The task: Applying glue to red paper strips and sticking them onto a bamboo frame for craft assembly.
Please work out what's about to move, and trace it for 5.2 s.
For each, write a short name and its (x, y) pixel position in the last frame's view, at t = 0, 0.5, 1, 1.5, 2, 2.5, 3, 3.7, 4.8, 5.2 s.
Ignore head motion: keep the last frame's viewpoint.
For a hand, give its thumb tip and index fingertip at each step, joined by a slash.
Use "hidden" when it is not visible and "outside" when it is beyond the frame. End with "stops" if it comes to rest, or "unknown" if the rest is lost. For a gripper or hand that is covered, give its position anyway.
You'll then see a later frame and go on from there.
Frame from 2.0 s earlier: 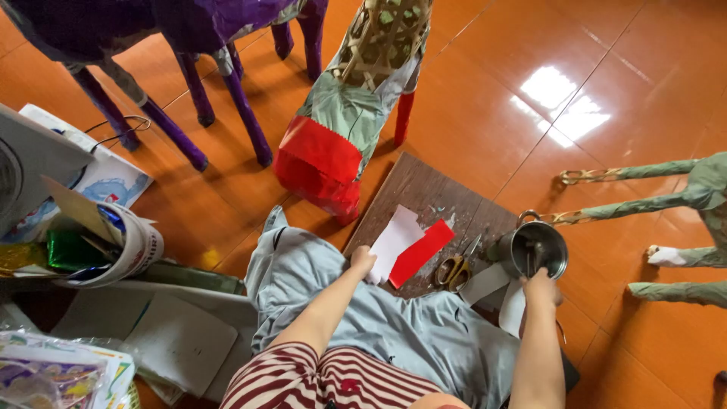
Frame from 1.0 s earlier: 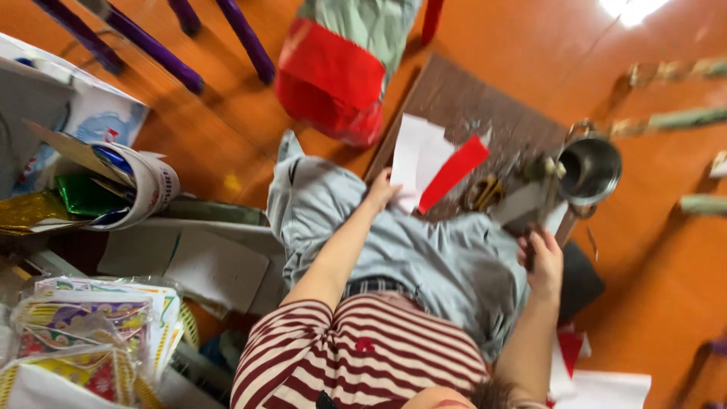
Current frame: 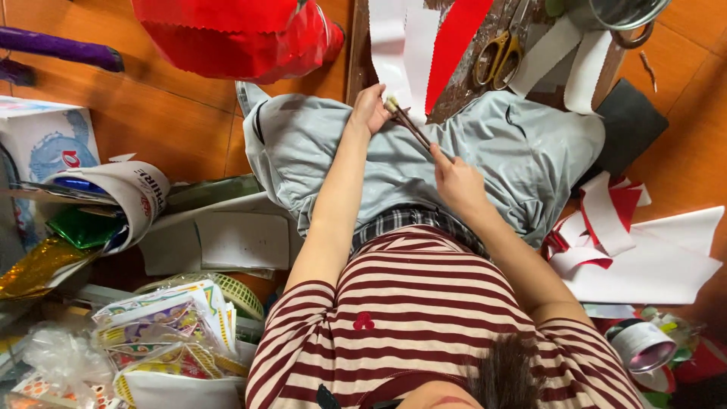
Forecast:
wooden glue brush: (411, 127) (442, 118) (394, 33) (419, 23) (613, 23) (624, 26) stops
red paper strip with white back: (390, 51) (389, 58) (384, 57) (390, 57) (399, 85) (415, 96) (414, 116) outside outside outside
left hand: (383, 83)/(397, 80) (380, 86)/(394, 82) (378, 87)/(392, 83) (386, 84)/(398, 81) (391, 82)/(404, 76) (399, 78)/(417, 70) (405, 131)/(403, 114) (18, 2)/(58, 5) outside outside
right hand: (438, 164)/(435, 142) (460, 157)/(458, 140) (416, 82)/(410, 50) (425, 57)/(430, 31) (623, 30)/(614, 9) (434, 122)/(426, 112) (425, 112)/(428, 104) outside outside outside

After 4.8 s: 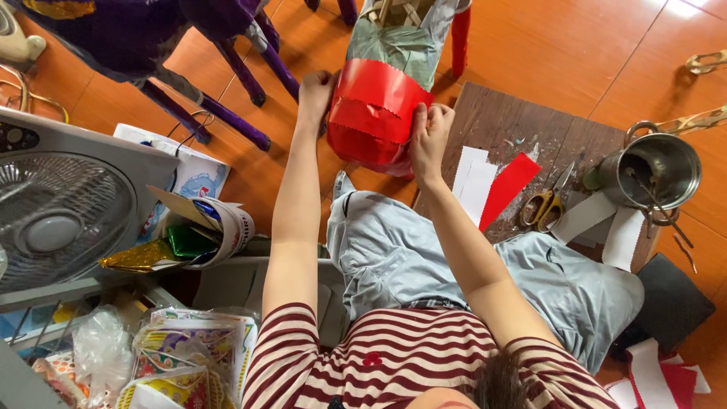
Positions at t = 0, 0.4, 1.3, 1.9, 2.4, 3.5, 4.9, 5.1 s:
wooden glue brush: (659, 210) (659, 210) (659, 210) (659, 210) (659, 210) (659, 210) (472, 204) (450, 189)
red paper strip with white back: (382, 86) (375, 89) (373, 92) (364, 98) stops
red paper strip with white back: (477, 191) (477, 191) (477, 191) (477, 191) (477, 191) (478, 195) (452, 187) (443, 187)
left hand: (339, 69)/(335, 87) (339, 75)/(353, 78) (326, 94)/(339, 88) (279, 109)/(289, 95) (352, 186)/(349, 176) (459, 232)/(435, 223) (437, 215)/(437, 213) (431, 216)/(435, 215)
right hand: (422, 105)/(420, 115) (419, 108)/(436, 92) (403, 129)/(419, 97) (452, 157)/(467, 136) (396, 171)/(391, 156) (579, 231)/(577, 215) (484, 241)/(484, 223) (462, 227)/(462, 204)

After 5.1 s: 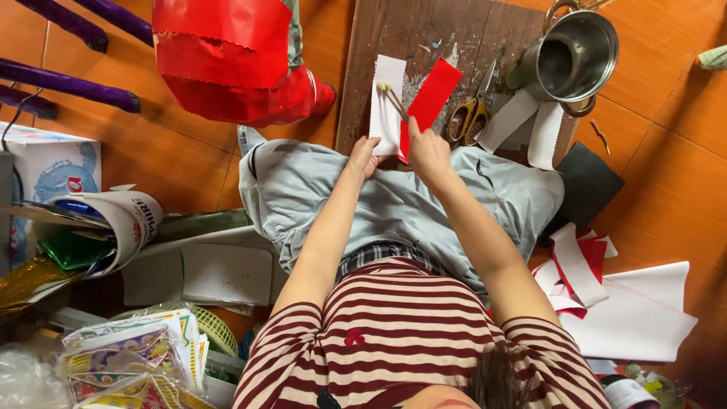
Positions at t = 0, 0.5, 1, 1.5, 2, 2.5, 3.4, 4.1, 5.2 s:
wooden glue brush: (395, 102) (407, 151) (411, 166) (448, 141) (399, 88) (591, 73) (600, 71) stops
red paper strip with white back: (387, 106) (391, 112) (393, 107) (391, 106) (391, 109) (403, 121) (424, 145) (328, 46) outside
left hand: (380, 135)/(384, 131) (387, 142)/(393, 138) (380, 126)/(393, 126) (380, 128)/(393, 126) (383, 139)/(399, 140) (394, 138)/(410, 135) (416, 152)/(408, 121) (207, 42)/(215, 34) outside
right hand: (417, 144)/(412, 116) (431, 192)/(423, 169) (437, 209)/(433, 190) (459, 182)/(457, 169) (412, 122)/(415, 114) (551, 104)/(548, 97) (447, 145)/(447, 139) (419, 25)/(401, 25) outside

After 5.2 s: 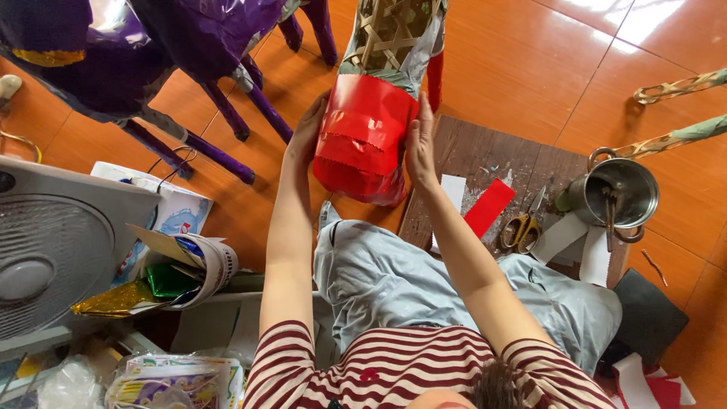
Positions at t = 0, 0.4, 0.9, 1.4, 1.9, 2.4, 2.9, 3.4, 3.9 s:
wooden glue brush: (610, 218) (610, 218) (610, 218) (610, 218) (610, 218) (587, 207) (514, 242) (456, 210) (446, 270)
red paper strip with white back: (451, 199) (451, 199) (451, 199) (443, 217) (439, 199) (438, 201) (441, 211) (446, 205) (452, 199)
left hand: (325, 98)/(337, 90) (324, 98)/(341, 103) (289, 143)/(300, 151) (401, 248)/(409, 248) (423, 230)/(427, 226) (427, 236)/(427, 230) (433, 244)/(437, 235) (432, 251)/(438, 251) (430, 246)/(439, 249)
right hand: (417, 119)/(429, 92) (408, 126)/(420, 97) (427, 198)/(432, 191) (442, 250)/(444, 247) (551, 227)/(562, 216) (588, 227)/(591, 226) (512, 279)/(505, 269) (474, 251)/(467, 226) (460, 316)/(461, 297)

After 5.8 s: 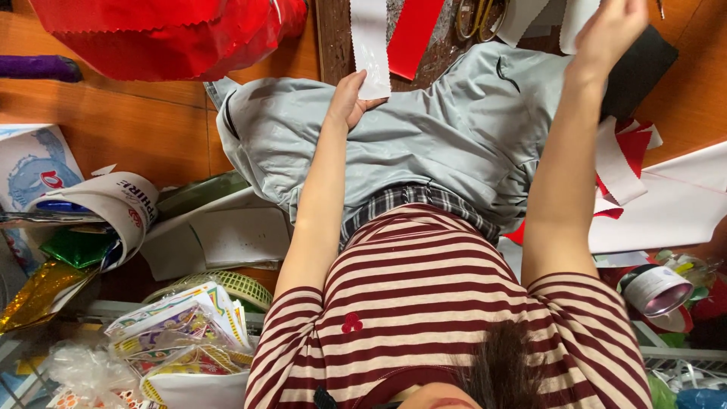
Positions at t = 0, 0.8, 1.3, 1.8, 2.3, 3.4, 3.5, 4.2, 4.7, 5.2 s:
wooden glue brush: hidden (402, 23) outside outside stops
red paper strip with white back: (370, 45) (368, 42) (368, 36) (376, 35) (374, 3) outside outside outside outside outside
red paper strip with white back: (416, 32) (416, 32) (416, 32) (416, 32) (416, 32) (416, 32) (416, 32) (416, 32) (416, 32) outside
left hand: (363, 69)/(376, 70) (362, 67)/(376, 68) (361, 65)/(375, 64) (363, 41)/(383, 36) (340, 4)/outside outside outside outside outside (228, 47)/(234, 39)
right hand: (608, 0)/(595, 15) (419, 50)/(417, 35) outside (454, 46)/(462, 17) (364, 19)/outside outside outside outside outside outside

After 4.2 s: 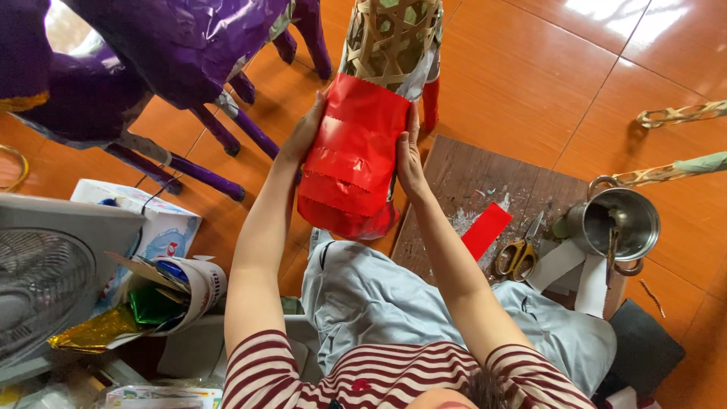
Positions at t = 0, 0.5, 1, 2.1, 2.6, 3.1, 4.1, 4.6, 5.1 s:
wooden glue brush: (612, 244) (612, 244) (612, 244) (638, 259) (552, 275) (469, 236) (488, 264) (490, 233) (632, 257)
red paper strip with white back: (368, 105) (392, 124) stops
red paper strip with white back: hidden hidden hidden (478, 263) (454, 251) (448, 249) (453, 246) (454, 246) (464, 257)
left hand: (319, 92)/(338, 87) (302, 129)/(308, 114) (365, 261)/(369, 258) (450, 274)/(447, 271) (444, 273)/(447, 270) (440, 277)/(447, 277) (439, 269)/(449, 272) (444, 273)/(449, 272) (462, 286)/(465, 280)
right hand: (407, 130)/(420, 102) (428, 212)/(440, 192) (466, 265)/(468, 262) (637, 287)/(652, 280) (559, 302)/(552, 290) (481, 280)/(478, 258) (505, 298)/(502, 287) (506, 263)/(510, 254) (646, 263)/(628, 257)

